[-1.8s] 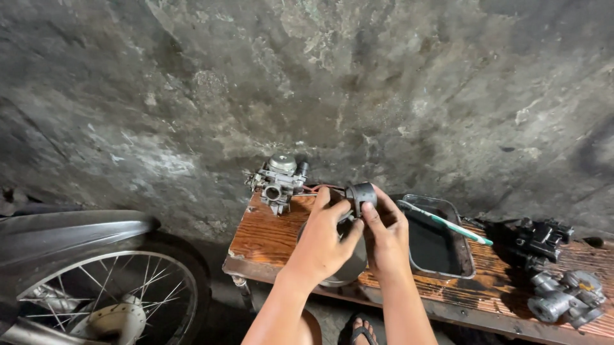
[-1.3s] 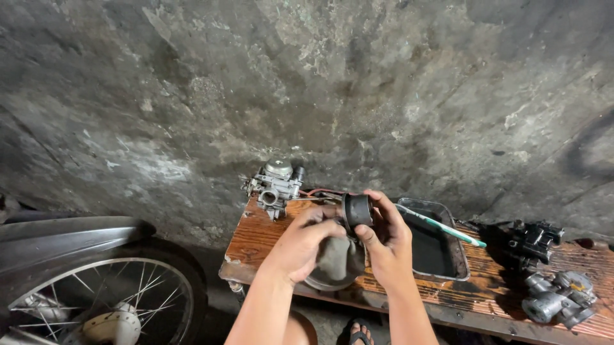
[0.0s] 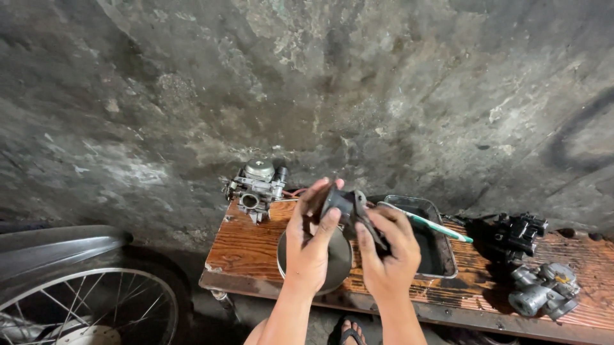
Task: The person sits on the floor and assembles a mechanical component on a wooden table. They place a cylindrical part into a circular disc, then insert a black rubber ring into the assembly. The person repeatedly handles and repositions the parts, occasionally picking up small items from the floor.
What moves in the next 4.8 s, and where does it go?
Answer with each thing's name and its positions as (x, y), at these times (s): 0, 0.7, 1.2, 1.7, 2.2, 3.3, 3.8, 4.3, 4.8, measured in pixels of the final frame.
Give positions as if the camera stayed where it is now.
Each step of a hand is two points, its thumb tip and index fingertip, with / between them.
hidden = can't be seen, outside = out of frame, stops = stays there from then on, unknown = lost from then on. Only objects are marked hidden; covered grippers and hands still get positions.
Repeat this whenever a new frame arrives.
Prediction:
cylindrical metal sleeve: (337, 204) (332, 206) (334, 215) (330, 212) (343, 220) (354, 231) (356, 228) (355, 226) (343, 222)
grey cleaning rag: (366, 218) (373, 220) (351, 215) (348, 215) (357, 238) (374, 230) (377, 235) (379, 238) (375, 224)
left hand: (335, 212)/(327, 183) (335, 219)/(324, 185) (339, 228)/(341, 197) (333, 226)/(330, 193) (346, 228)/(346, 199) (353, 220)/(352, 188) (355, 230)/(352, 192) (364, 233)/(369, 210) (351, 235)/(340, 204)
right hand: (362, 225)/(364, 213) (398, 211)/(394, 202) (353, 226)/(355, 221) (346, 234)/(346, 226) (373, 208)/(362, 209) (367, 231)/(363, 217) (368, 234)/(364, 216) (370, 231)/(369, 218) (377, 232)/(383, 208)

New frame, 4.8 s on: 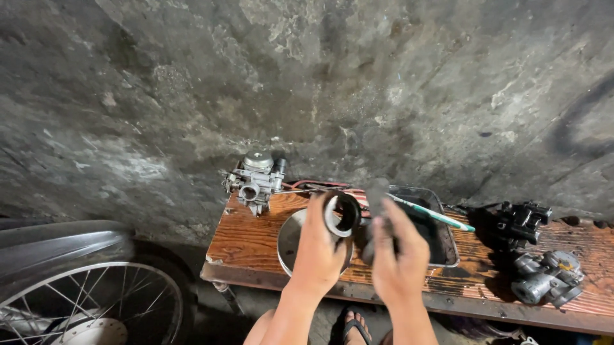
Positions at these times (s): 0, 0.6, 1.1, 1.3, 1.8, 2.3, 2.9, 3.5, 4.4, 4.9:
cylindrical metal sleeve: (342, 214) (339, 216) (342, 220) (342, 222) (304, 194) (304, 188) (308, 197) (295, 269) (282, 322) (278, 337)
grey cleaning rag: (375, 216) (349, 242) (348, 230) (356, 252) (315, 158) (326, 183) (316, 184) (316, 184) (316, 184) hidden
left hand: (350, 226)/(340, 196) (352, 231)/(338, 199) (338, 221)/(343, 199) (340, 223)/(341, 202) (330, 195)/(315, 184) (328, 189)/(315, 183) (333, 201)/(315, 179) (333, 280)/(299, 229) (313, 313)/(301, 304) (297, 331)/(292, 323)
right hand: (378, 223)/(383, 199) (368, 246)/(349, 243) (352, 236)/(342, 225) (363, 232)/(349, 232) (328, 168)/(318, 167) (327, 193)/(317, 180) (341, 195)/(332, 177) (375, 260)/(373, 233) (374, 311)/(372, 290) (351, 331)/(348, 315)

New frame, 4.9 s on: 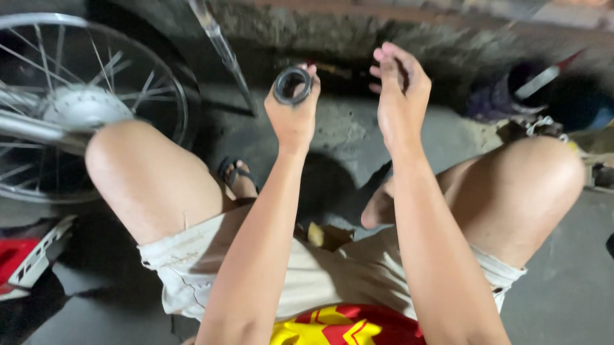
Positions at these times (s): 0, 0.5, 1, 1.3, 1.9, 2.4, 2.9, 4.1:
cylindrical metal sleeve: (293, 85) (287, 116) (291, 143) (293, 156) (294, 159) (292, 167) (298, 160) (329, 32)
left hand: (316, 78)/(309, 70) (304, 113)/(297, 115) (308, 140)/(300, 145) (308, 157)/(294, 155) (308, 158)/(299, 160) (304, 167)/(296, 169) (310, 163)/(304, 162) (371, 42)/outside
right hand: (389, 58)/(384, 45) (359, 109)/(352, 105) (336, 137)/(333, 135) (329, 151)/(325, 147) (313, 161)/(314, 152) (307, 171)/(306, 151) (309, 163)/(311, 150) (459, 50)/(374, 33)

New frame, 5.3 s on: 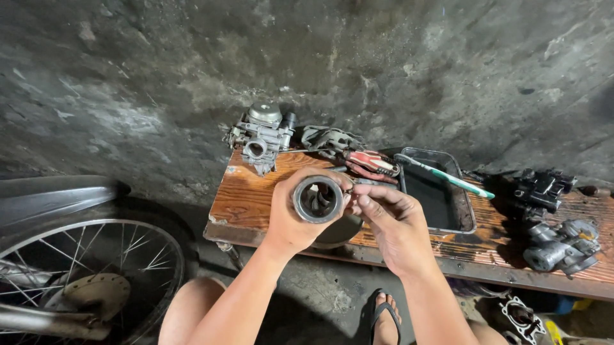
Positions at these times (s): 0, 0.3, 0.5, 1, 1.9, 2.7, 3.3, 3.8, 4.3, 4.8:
cylindrical metal sleeve: (318, 199) (318, 201) (303, 190) (317, 198) (317, 193) (317, 196) (317, 196) (318, 194) (267, 185) (260, 190)
left hand: (355, 203)/(348, 183) (353, 205)/(348, 186) (335, 189)/(326, 173) (347, 200)/(324, 183) (346, 202)/(332, 177) (352, 205)/(334, 183) (350, 205)/(336, 183) (346, 209)/(341, 184) (279, 203)/(264, 175) (267, 208)/(252, 176)
right hand: (362, 199)/(358, 189) (358, 191)/(355, 188) (363, 186)/(362, 185) (363, 189)/(361, 186) (362, 194)/(360, 190) (357, 190)/(353, 185) (358, 192)/(353, 186) (360, 187)/(353, 184) (351, 185)/(348, 181) (351, 180)/(349, 177)

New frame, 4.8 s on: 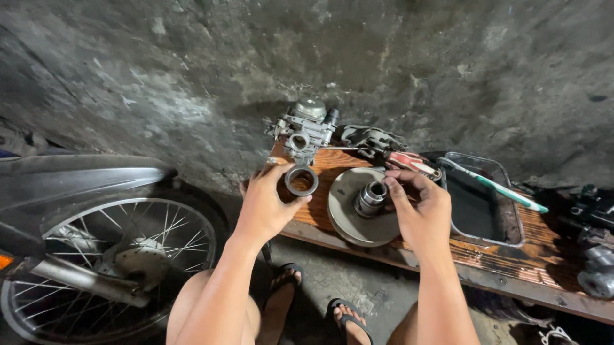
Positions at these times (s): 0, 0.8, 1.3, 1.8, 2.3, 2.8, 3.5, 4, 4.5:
metal pulley disc with shaft: (366, 206) (373, 209) (372, 208) (379, 210) (384, 209) (386, 203) (376, 197) (375, 200) (380, 211)
left hand: (306, 199)/(294, 167) (383, 207)/(375, 180) (387, 206)/(380, 181) (383, 204)/(390, 182) (393, 201)/(388, 181) (392, 182)/(390, 183) (379, 172)/(378, 176) (380, 176)/(380, 175) (394, 206)/(382, 181)
right hand: (393, 178)/(391, 175) (395, 186)/(392, 180) (401, 187)/(397, 181) (403, 192)/(400, 185) (410, 195)/(407, 190) (416, 189)/(413, 185) (422, 185)/(416, 180) (421, 184)/(416, 179) (407, 187)/(404, 183)

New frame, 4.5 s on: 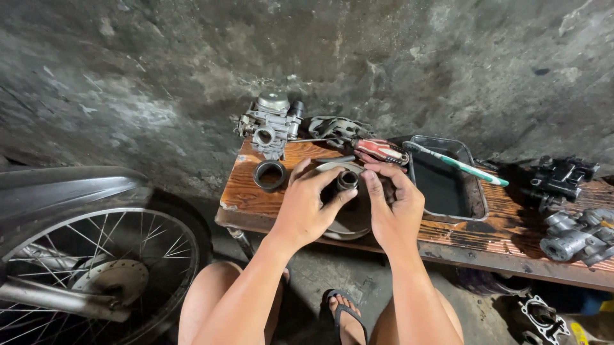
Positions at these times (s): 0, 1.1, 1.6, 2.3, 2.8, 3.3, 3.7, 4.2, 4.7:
left hand: (359, 192)/(347, 169) (357, 179)/(364, 174) (350, 177)/(347, 174) (321, 195)/(319, 192) (319, 197)/(317, 187) (317, 200)/(315, 187) (317, 199)/(317, 186) (332, 175)/(328, 150) (457, 205)/(467, 175)
right hand: (370, 172)/(368, 168) (363, 176)/(363, 175) (367, 177)/(360, 174) (377, 173)/(369, 171) (383, 177)/(376, 174) (370, 172)/(362, 169) (367, 171)/(359, 169) (368, 174)/(361, 165) (515, 216)/(517, 197)

